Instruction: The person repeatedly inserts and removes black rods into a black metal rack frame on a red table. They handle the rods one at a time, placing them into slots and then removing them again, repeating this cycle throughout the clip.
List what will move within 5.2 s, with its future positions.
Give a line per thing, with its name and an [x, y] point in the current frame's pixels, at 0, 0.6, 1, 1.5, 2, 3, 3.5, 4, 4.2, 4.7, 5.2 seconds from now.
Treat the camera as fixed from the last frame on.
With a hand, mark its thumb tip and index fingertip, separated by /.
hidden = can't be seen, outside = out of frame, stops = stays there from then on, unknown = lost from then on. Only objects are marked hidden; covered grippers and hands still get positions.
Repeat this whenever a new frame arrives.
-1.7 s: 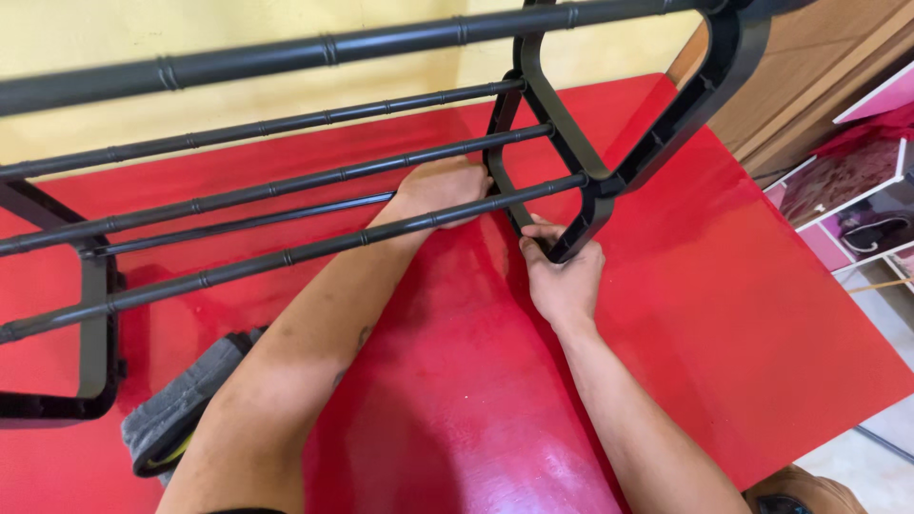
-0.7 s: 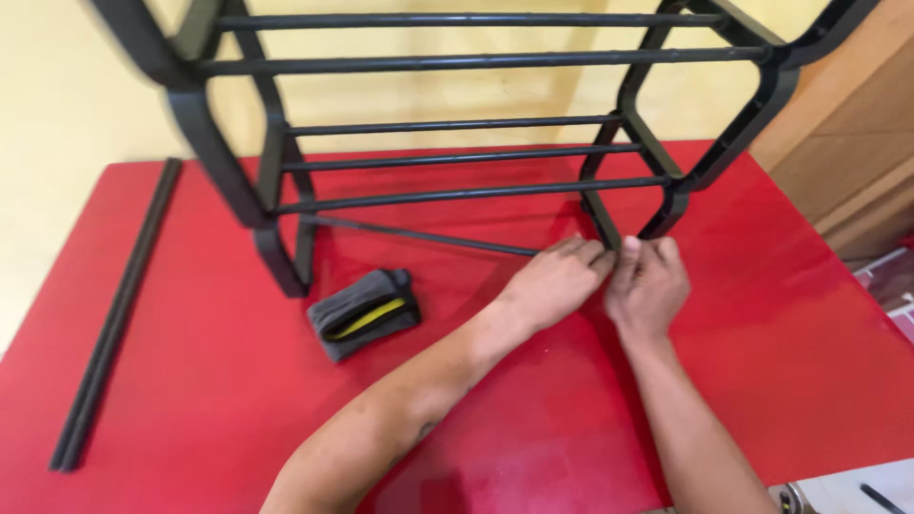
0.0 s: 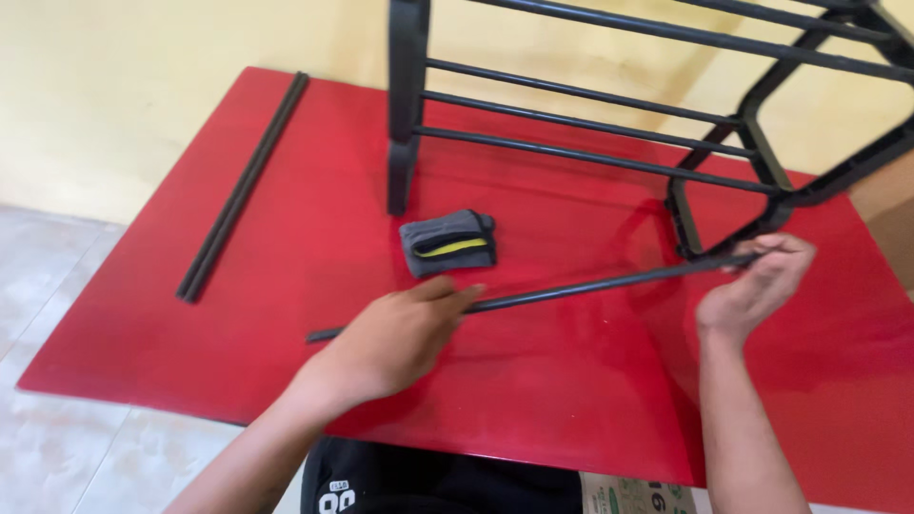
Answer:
black rod: [531, 297] [262, 270] [209, 238] [282, 182] [263, 167] [262, 195] stops
black rod: [600, 160] [600, 160] [600, 160] [600, 160] [600, 160] [622, 171] [612, 164] [610, 162] [609, 161] [597, 149] [597, 149]
left hand: [447, 326]/[474, 292] [184, 337]/[194, 302] [163, 277]/[176, 254] [273, 188]/[264, 178] [263, 192]/[248, 167] [416, 107]/[427, 92] [410, 98]/[427, 97] [412, 102]/[422, 115] [412, 100]/[420, 113] [408, 110]/[423, 104] [545, 186]/[539, 140]
right hand: [781, 263]/[756, 256] [283, 277]/[291, 253] [249, 246]/[259, 219] [286, 184]/[290, 158] [269, 192]/[258, 160] [430, 126]/[439, 123] [426, 122]/[436, 123] [422, 122]/[439, 120] [423, 127]/[447, 121] [441, 129]/[432, 80] [672, 193]/[739, 193]

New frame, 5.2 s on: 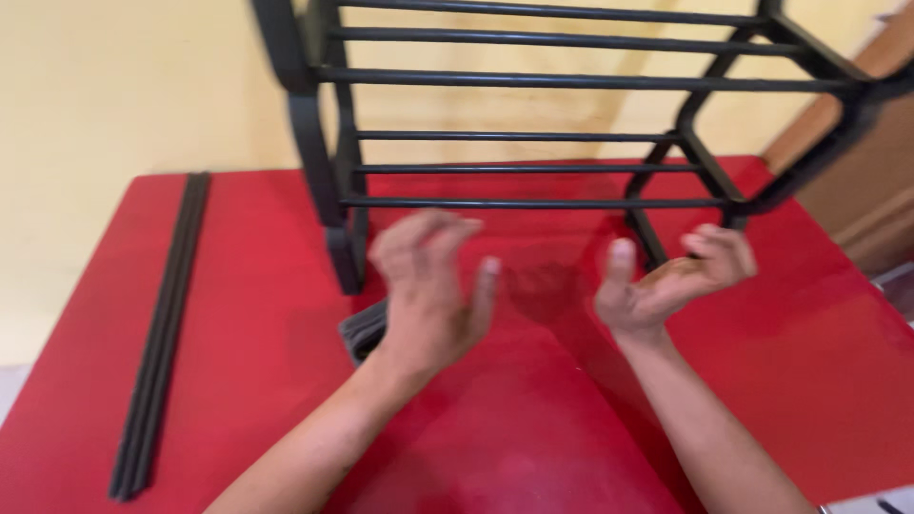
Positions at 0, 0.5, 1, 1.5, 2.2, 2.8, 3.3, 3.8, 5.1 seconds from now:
black rod: [531, 203] [486, 209] [493, 194] [494, 188] [505, 190] [499, 185] [509, 193] [498, 193] [540, 166]
left hand: [487, 267]/[467, 226] [692, 210]/[700, 182] [687, 207]/[694, 189] [695, 208]/[691, 201] [699, 207]/[698, 190] [719, 197]/[716, 201] [699, 216]/[734, 176] [694, 208]/[701, 198] [672, 241]/[725, 219]
right hand: [621, 241]/[690, 232] [727, 208]/[729, 183] [735, 201]/[736, 178] [736, 204]/[739, 185] [737, 203]/[745, 183] [737, 201]/[742, 184] [744, 202]/[749, 183] [745, 206]/[746, 185] [746, 197]/[761, 184]

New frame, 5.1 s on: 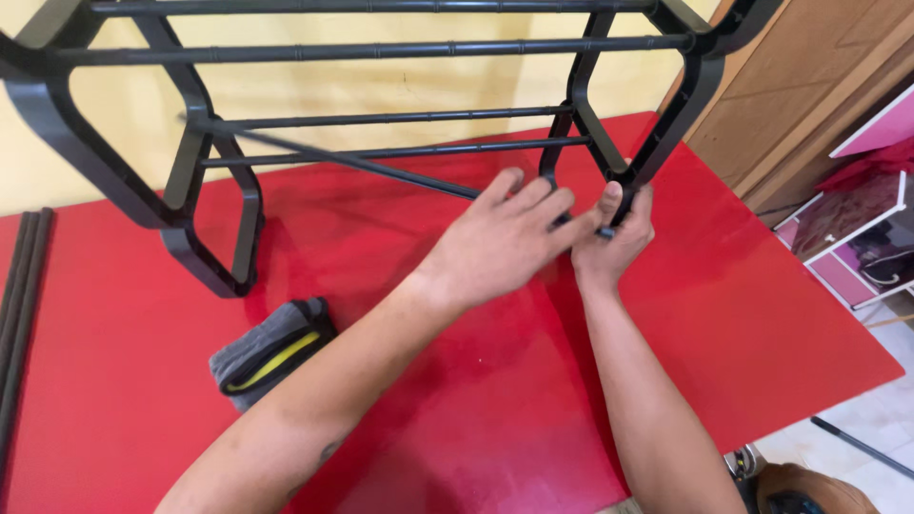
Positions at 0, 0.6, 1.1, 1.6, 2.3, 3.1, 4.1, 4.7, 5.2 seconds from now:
black rod: [393, 173] [364, 335] [267, 482] outside [50, 375] outside stops
black rod: [400, 151] [400, 151] [400, 151] [400, 151] [400, 151] [400, 151] [405, 188] [409, 192] [386, 188]
left hand: [545, 237]/[590, 211] [486, 512]/[502, 512] outside outside outside [37, 340]/[7, 280] [165, 256]/[136, 187] [169, 249]/[162, 211] [164, 250]/[106, 191]
right hand: [617, 184]/[635, 168] [399, 310]/[368, 315] [272, 502]/[261, 499] outside [30, 381]/[51, 349] [23, 337]/[72, 335] [189, 204]/[239, 207] [205, 208]/[268, 216] [222, 208]/[222, 191]

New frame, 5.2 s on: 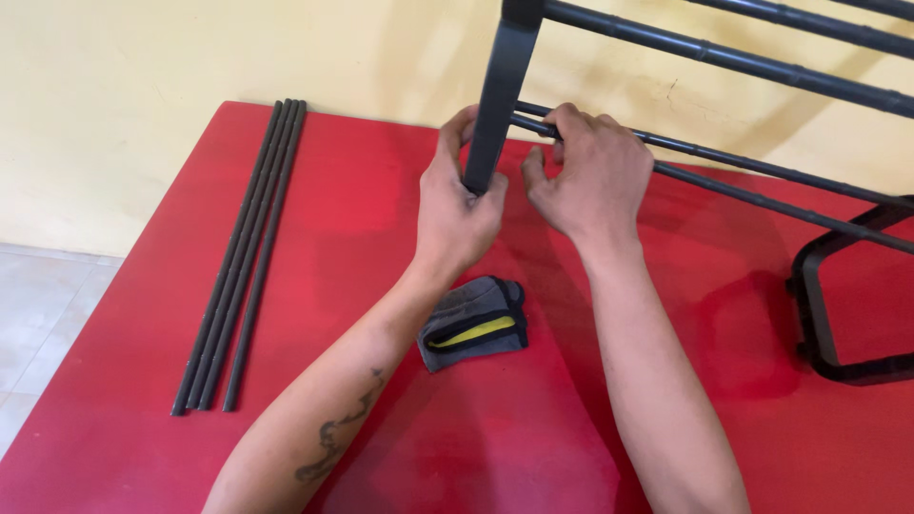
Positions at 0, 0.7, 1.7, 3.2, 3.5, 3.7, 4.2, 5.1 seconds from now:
black rod: [721, 187] [725, 177] [659, 162] [665, 147] [694, 147] [735, 196] [685, 270] [567, 404]
left hand: [492, 175]/[472, 103] [741, 285]/[770, 252] [892, 233]/outside outside/[861, 227] [865, 278]/[849, 247] [862, 345]/[898, 308] [757, 434]/[810, 424] outside/[577, 503]
right hand: [538, 151]/[552, 135] outside outside outside outside outside [817, 276]/[798, 278] [568, 423]/[553, 394]

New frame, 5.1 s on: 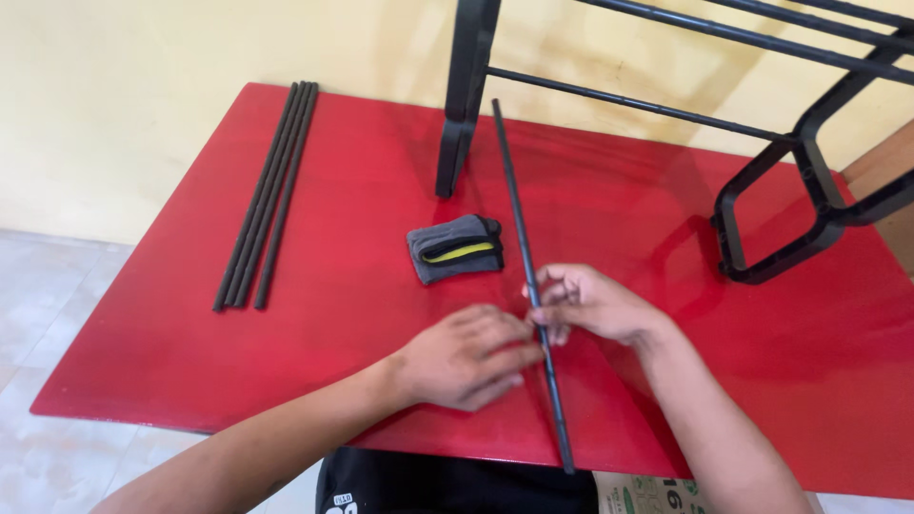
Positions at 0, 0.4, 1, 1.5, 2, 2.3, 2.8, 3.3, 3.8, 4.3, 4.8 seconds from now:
black rod: [531, 283] [540, 332] [398, 273] [331, 193] [292, 192] [300, 176] stops
black rod: [638, 104] [638, 104] [638, 104] [638, 104] [638, 104] [638, 104] [632, 130] [632, 93] [623, 114] [611, 127] [621, 114]
left hand: [521, 385]/[537, 353] [334, 272]/[311, 230] [315, 253]/[276, 225] [286, 231]/[266, 199] [284, 219]/[258, 190] [436, 174]/[399, 97] [476, 126]/[473, 68] [538, 137]/[516, 67] [756, 169]/[776, 136] [769, 157]/[796, 138] [779, 155]/[796, 143]
right hand: [535, 314]/[524, 298] [552, 367]/[535, 343] [405, 281]/[399, 227] [330, 203]/[344, 195] [286, 192]/[301, 160] [485, 144]/[481, 142] [506, 115]/[502, 102] [645, 132]/[674, 142] [868, 201]/[897, 189] [804, 216]/[829, 193] [810, 206]/[828, 186]

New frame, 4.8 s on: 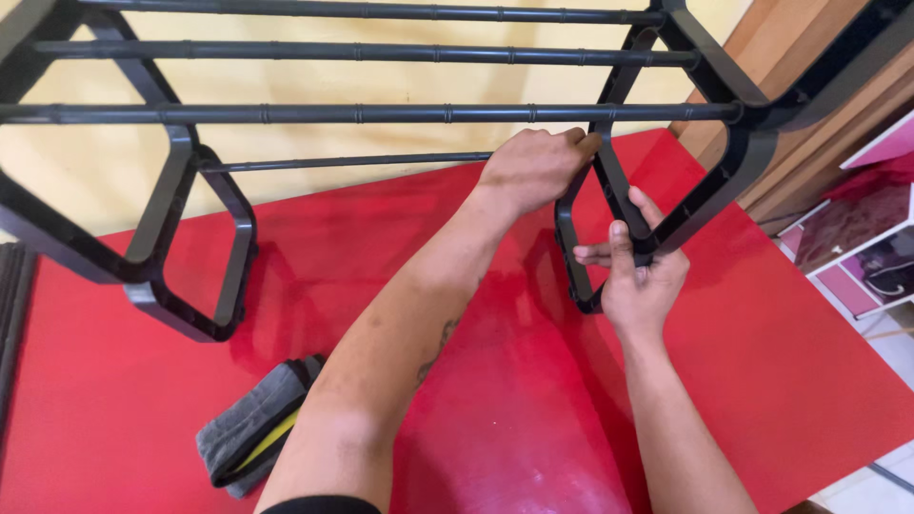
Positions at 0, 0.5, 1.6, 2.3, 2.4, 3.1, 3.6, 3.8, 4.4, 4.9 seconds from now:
black rod: [400, 158] [359, 172] [179, 495] [162, 490] [152, 491] outside outside outside [19, 464] [11, 409]
left hand: [576, 162]/[590, 142] [564, 160]/[552, 165] outside outside outside outside outside outside outside outside
right hand: [619, 223]/[631, 192] [621, 227]/[632, 197] [620, 224]/[628, 198] [629, 221]/[624, 217] [629, 221]/[623, 218] [232, 419]/[228, 403] outside outside [26, 462]/[55, 382] outside/[24, 377]

